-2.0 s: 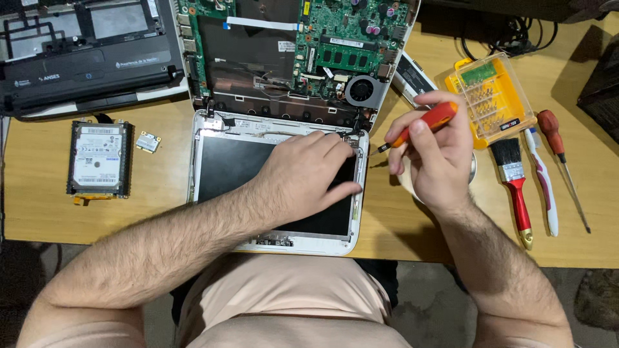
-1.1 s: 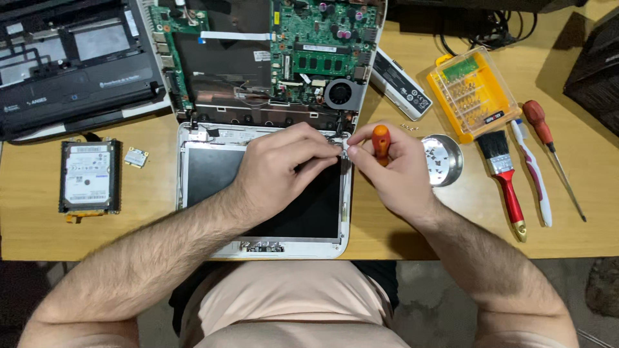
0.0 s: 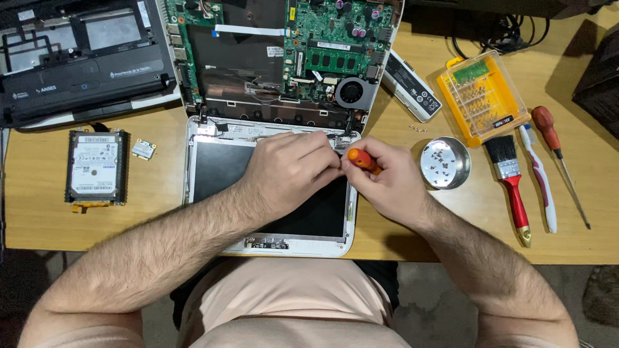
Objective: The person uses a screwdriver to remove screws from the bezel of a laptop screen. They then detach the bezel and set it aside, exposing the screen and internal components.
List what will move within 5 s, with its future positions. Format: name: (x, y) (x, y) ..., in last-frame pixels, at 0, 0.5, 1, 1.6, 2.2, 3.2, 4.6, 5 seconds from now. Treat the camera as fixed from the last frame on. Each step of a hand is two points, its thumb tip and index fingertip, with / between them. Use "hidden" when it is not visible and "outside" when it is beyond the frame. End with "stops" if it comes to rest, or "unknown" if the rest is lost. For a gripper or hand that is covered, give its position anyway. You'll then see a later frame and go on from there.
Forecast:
red and orange precision screwdriver: (364, 160) (409, 133) (422, 120) (390, 139) (330, 196) (197, 204) (178, 224) (148, 241)
left hand: (345, 163)/(329, 165) (342, 180)/(335, 171) (341, 184)/(336, 171) (309, 174)/(309, 152) (161, 218)/(168, 211) (201, 239)/(185, 220) (200, 234)/(183, 223) (199, 233)/(182, 226)
right hand: (347, 163)/(342, 157) (410, 146)/(416, 137) (413, 136)/(420, 123) (381, 141)/(360, 147) (329, 192)/(307, 201) (185, 221)/(189, 206) (177, 234)/(156, 215) (141, 248)/(124, 243)

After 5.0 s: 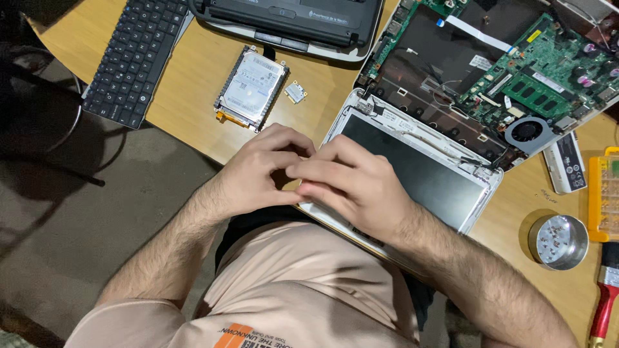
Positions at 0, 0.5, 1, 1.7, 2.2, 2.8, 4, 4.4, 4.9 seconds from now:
red and orange precision screwdriver: (307, 181) (308, 172) (308, 182) (311, 180) (307, 172) (303, 178) (313, 167) (330, 151) (335, 149)
left hand: (315, 191)/(304, 177) (316, 196)/(302, 175) (316, 192)/(303, 179) (313, 187)/(296, 183) (311, 186)/(287, 184) (314, 188)/(302, 177) (311, 188)/(293, 182) (311, 195)/(304, 184) (307, 189)/(307, 185)
right hand: (298, 184)/(287, 173) (306, 178)/(288, 165) (314, 174)/(300, 179) (299, 195)/(292, 178) (307, 177)/(293, 166) (303, 186)/(288, 165) (319, 168)/(297, 146) (346, 144)/(324, 128) (355, 136)/(336, 124)

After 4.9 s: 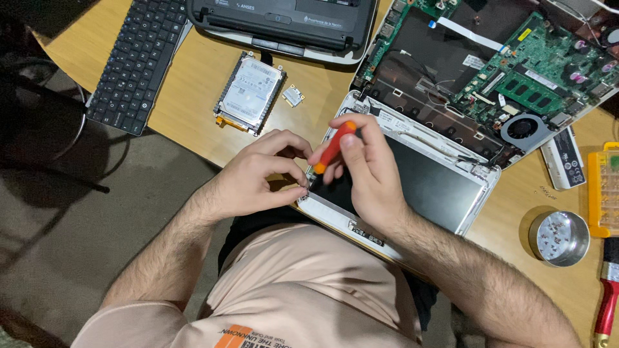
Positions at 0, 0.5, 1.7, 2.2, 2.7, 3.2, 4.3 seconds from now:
red and orange precision screwdriver: (332, 150) (338, 164) (347, 161) (358, 157) (354, 163) (370, 192) (547, 198)
left hand: (306, 190)/(305, 186) (305, 185)/(303, 182) (319, 172)/(322, 178) (324, 161)/(323, 169) (325, 174)/(327, 180) (350, 199)/(340, 198) (350, 195)/(335, 199)
right hand: (350, 137)/(332, 125) (308, 179)/(310, 177) (322, 179)/(326, 180) (333, 171)/(331, 169) (329, 178)/(333, 178) (370, 203)/(368, 192) (541, 208)/(561, 212)

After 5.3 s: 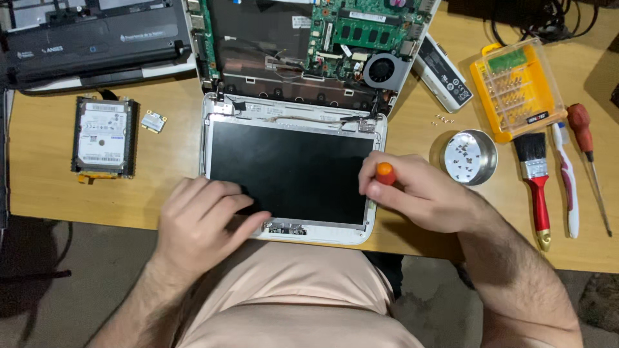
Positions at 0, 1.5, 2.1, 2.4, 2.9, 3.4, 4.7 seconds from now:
red and orange precision screwdriver: (385, 175) (420, 227) (405, 232) (400, 230) (398, 237) (404, 232) (407, 239)
left hand: (271, 213)/(247, 203) (360, 241)/(362, 229) (359, 238)/(355, 234) (357, 239)/(357, 231) (358, 241)/(362, 229) (363, 247)/(364, 229) (365, 245)/(364, 229)
right hand: (368, 186)/(366, 194) (392, 224)/(414, 219) (397, 225)/(430, 229) (397, 236)/(416, 224) (395, 242)/(394, 235) (410, 234)/(417, 218) (384, 254)/(406, 228)

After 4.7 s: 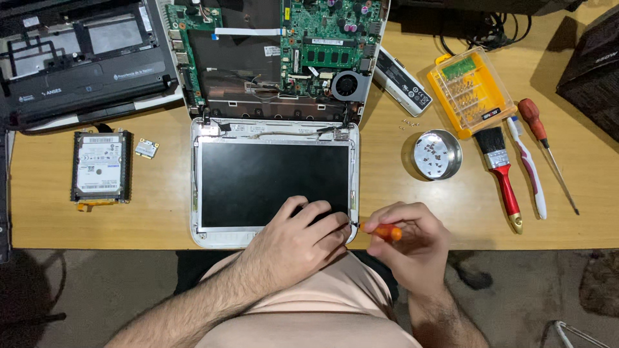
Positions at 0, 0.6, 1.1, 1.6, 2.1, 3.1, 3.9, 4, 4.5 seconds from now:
red and orange precision screwdriver: (383, 231) (398, 211) (420, 206) (382, 219) (376, 223) (379, 215) (376, 217) (382, 215) (415, 124)
left hand: (349, 243)/(347, 228) (352, 227)/(348, 215) (351, 221)/(351, 219) (345, 217)/(340, 224) (344, 219)/(335, 227) (347, 220)/(346, 222) (351, 225)/(345, 227) (351, 227)/(347, 225) (311, 241)/(307, 233)
right hand: (365, 247)/(381, 222) (394, 212)/(388, 200) (415, 204)/(403, 206) (352, 223)/(353, 219) (350, 226)/(348, 224) (356, 227)/(353, 224) (356, 232)/(355, 231) (363, 225)/(359, 224) (412, 137)/(418, 128)

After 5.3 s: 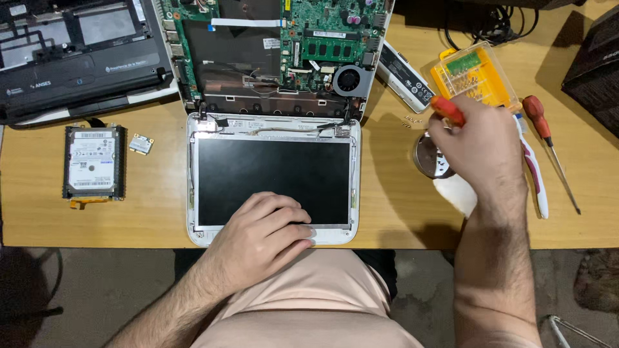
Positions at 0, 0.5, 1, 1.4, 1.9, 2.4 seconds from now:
red and orange precision screwdriver: (448, 110) (404, 137) (402, 141) (302, 137) (207, 129) (208, 137)
left hand: (312, 238)/(307, 233) (308, 229)/(301, 215) (222, 174)/(194, 158) (196, 177)/(183, 150) (207, 186)/(201, 175) (204, 182)/(200, 177)
right hand: (438, 121)/(440, 121) (385, 143)/(379, 157) (387, 138)/(374, 158) (276, 151)/(279, 163) (194, 147)/(194, 108) (198, 151)/(192, 116)

